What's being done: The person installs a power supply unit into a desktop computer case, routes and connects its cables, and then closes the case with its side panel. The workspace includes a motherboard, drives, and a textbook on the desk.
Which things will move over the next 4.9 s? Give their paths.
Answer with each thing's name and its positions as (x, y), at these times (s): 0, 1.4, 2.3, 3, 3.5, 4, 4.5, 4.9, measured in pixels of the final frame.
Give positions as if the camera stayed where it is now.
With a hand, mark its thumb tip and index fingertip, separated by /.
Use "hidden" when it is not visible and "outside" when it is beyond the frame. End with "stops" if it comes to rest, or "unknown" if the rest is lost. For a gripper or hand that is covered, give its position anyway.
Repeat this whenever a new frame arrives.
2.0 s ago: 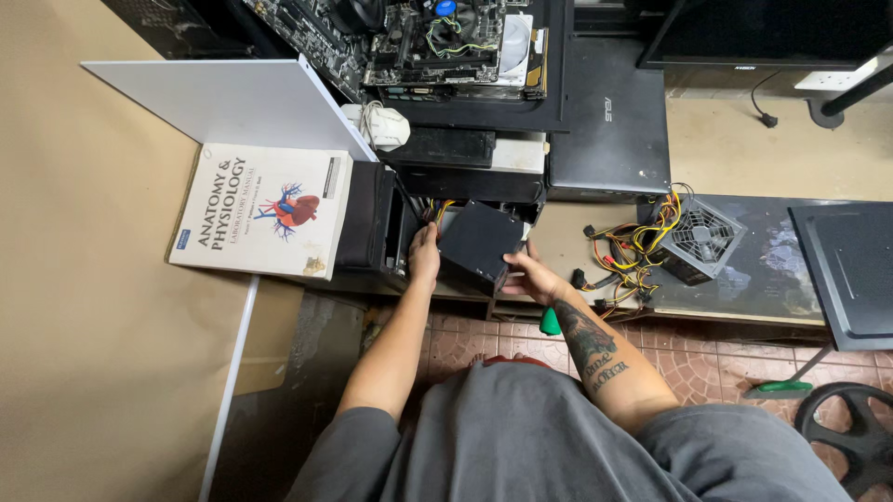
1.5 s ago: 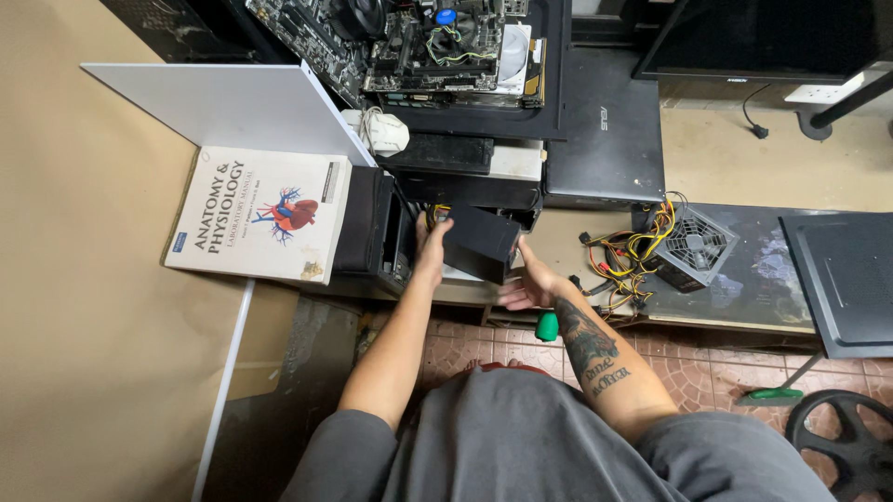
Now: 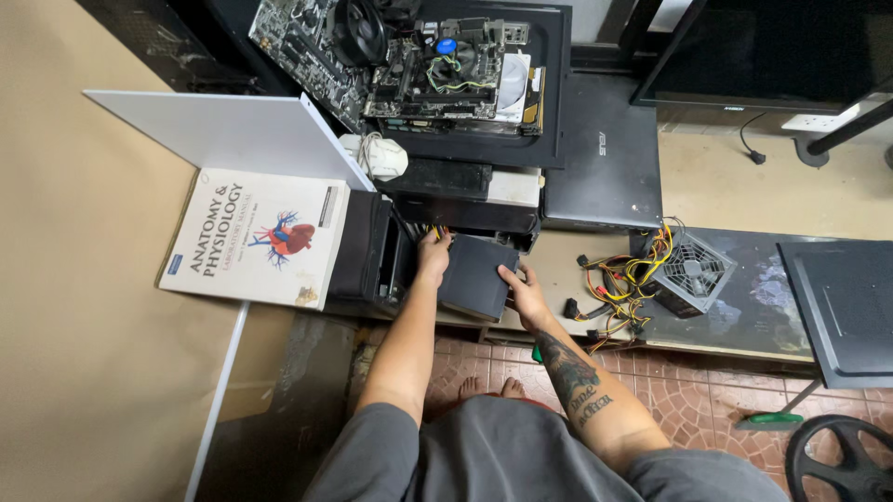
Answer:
black power supply unit: (477, 275) (459, 265) (458, 271) (461, 269) (459, 269) stops
gray power supply with fan grille and cables: (689, 273) (689, 273) (689, 273) (689, 273) (689, 273) (689, 273) (689, 273) (702, 288)
left hand: (449, 231)/(451, 226) (464, 306)/(435, 253) (455, 311)/(423, 290) (447, 307)/(424, 290) (446, 309)/(423, 292) (509, 338)/(504, 321) (591, 334)/(589, 318) (684, 324)/(669, 295)
right hand: (503, 268)/(516, 263) (477, 262)/(491, 249) (490, 286)/(492, 264) (472, 287)/(491, 260) (468, 313)/(497, 271) (510, 319)/(527, 293) (630, 330)/(640, 320) (717, 319)/(726, 313)

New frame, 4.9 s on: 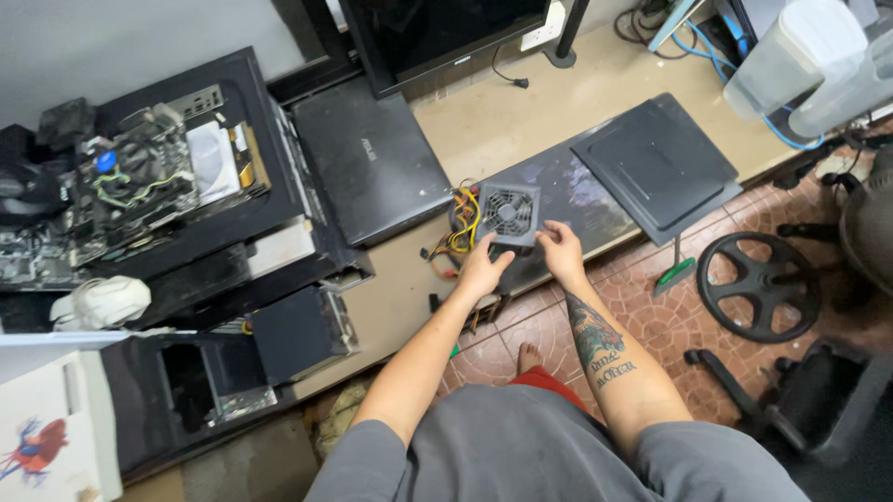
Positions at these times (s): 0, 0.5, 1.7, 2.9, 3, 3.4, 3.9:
gray power supply with fan grille and cables: (508, 218) (510, 214) (525, 220) (382, 322) (381, 314) (339, 340) (286, 322)
left hand: (510, 257)/(490, 237) (510, 227)/(470, 220) (517, 221)/(491, 221) (355, 391)/(327, 390) (328, 398)/(317, 397) (264, 432)/(231, 418) (207, 366)/(177, 362)
right hand: (539, 233)/(545, 223) (537, 197)/(535, 203) (543, 213)/(550, 186) (390, 323)/(372, 286) (393, 317)/(375, 286) (354, 307)/(344, 296) (294, 286)/(304, 272)

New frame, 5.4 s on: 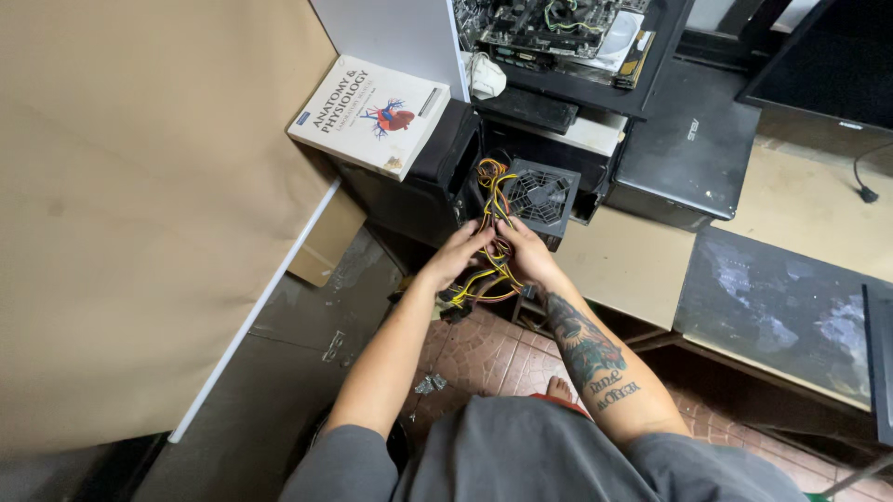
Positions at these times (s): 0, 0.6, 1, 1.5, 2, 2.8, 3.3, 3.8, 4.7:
left hand: (486, 230)/(493, 225) (486, 272)/(489, 268) (485, 261)/(489, 258) (493, 239)/(495, 238) (486, 216)/(487, 219) (491, 274)/(495, 272) (500, 280)/(499, 276) (503, 264)/(503, 272) (504, 250)/(491, 247)
right hand: (500, 222)/(490, 219) (518, 232)/(512, 234) (508, 254)/(502, 248) (541, 247)/(534, 240) (531, 248)/(539, 234) (513, 236)/(516, 235) (515, 237)/(516, 240) (521, 236)/(516, 237) (505, 293)/(512, 275)

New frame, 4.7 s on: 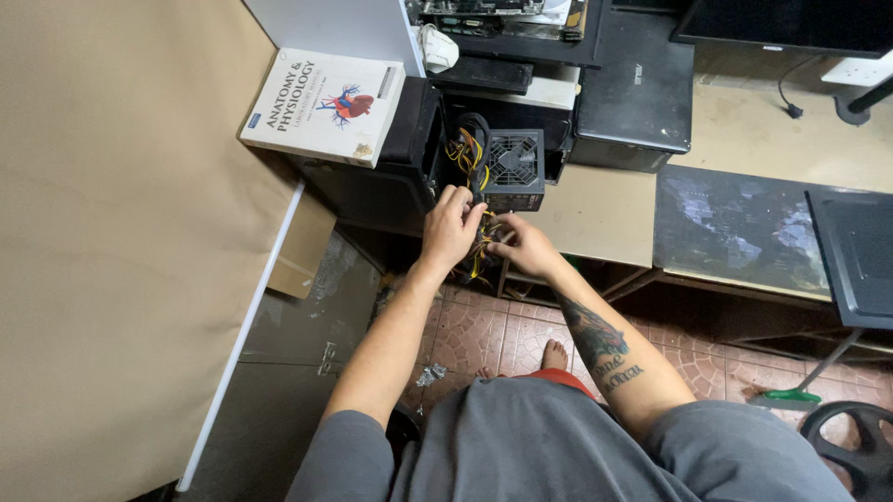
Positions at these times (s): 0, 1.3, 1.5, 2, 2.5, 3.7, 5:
left hand: (484, 205)/(471, 205) (472, 182)/(461, 180) (477, 180)/(466, 172) (482, 200)/(483, 196) (465, 148)/(462, 133) (488, 188)/(470, 176) (453, 170)/(432, 176)
right hand: (490, 252)/(494, 233) (484, 252)/(474, 227) (482, 248)/(474, 231) (482, 251)/(488, 234) (503, 253)/(497, 235) (445, 113)/(445, 120) (434, 116)/(439, 119)

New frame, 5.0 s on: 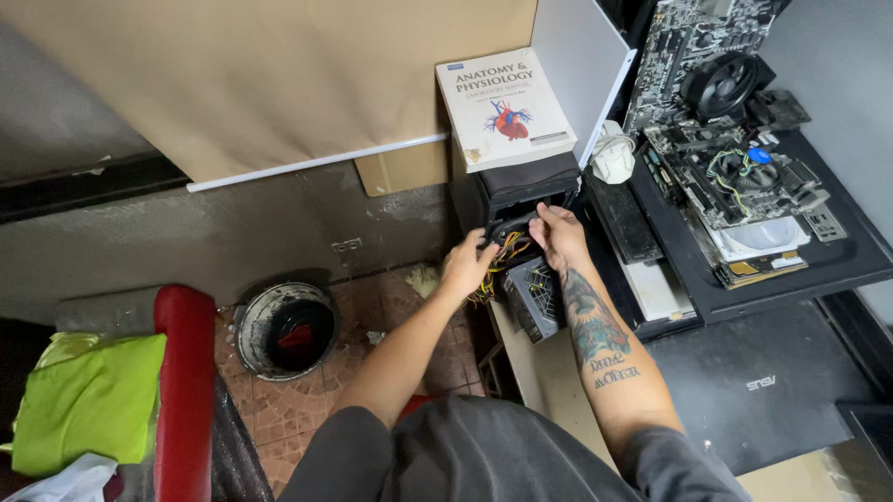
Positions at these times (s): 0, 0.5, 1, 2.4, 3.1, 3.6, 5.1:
left hand: (496, 246)/(484, 234) (513, 225)/(508, 220) (485, 252)/(478, 244) (482, 267)/(485, 252) (483, 287)/(480, 289) (462, 264)/(478, 271) (437, 283)/(467, 277)
right hand: (542, 205)/(545, 212) (538, 223)/(538, 206) (524, 242)/(525, 235) (504, 218)/(521, 207) (468, 302)/(483, 302) (463, 280)/(479, 281) (483, 272)/(477, 272)

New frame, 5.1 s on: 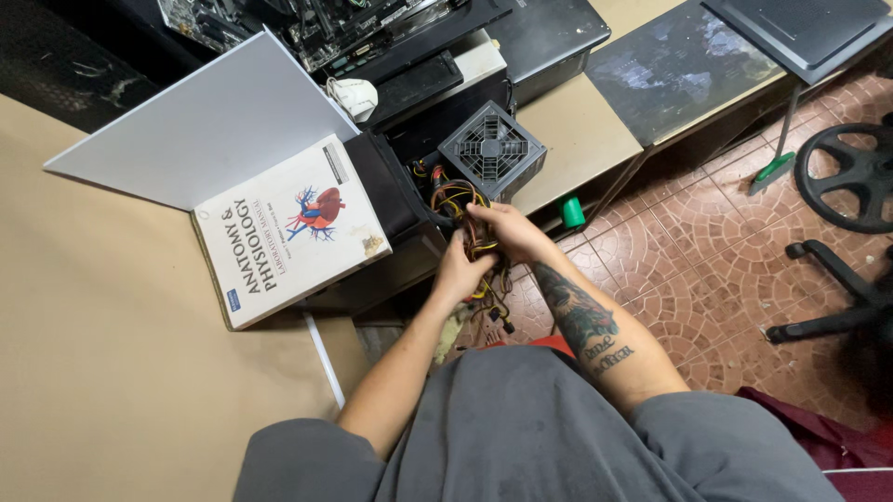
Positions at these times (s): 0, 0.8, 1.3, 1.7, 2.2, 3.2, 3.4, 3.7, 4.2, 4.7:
gray power supply with fan grille and cables: (491, 153) (500, 151) (496, 147) (497, 146) (496, 150) (502, 143) (498, 144) (503, 145) (512, 142) (510, 142)
left hand: (494, 255)/(476, 228) (498, 170)/(479, 158) (436, 184)/(458, 136) (423, 192)/(419, 181) (420, 193)/(421, 184) (427, 170)/(416, 166) (423, 172)/(414, 166) (437, 166)/(430, 164) (443, 156)/(447, 147) (440, 159)/(437, 155)
right hand: (473, 208)/(469, 218) (476, 237)/(492, 170) (423, 164)/(420, 145) (447, 190)/(445, 152) (447, 226)/(450, 205) (480, 217)/(485, 202) (479, 225)/(478, 222) (454, 208)/(448, 207) (425, 171)/(416, 159) (457, 200)/(463, 182)

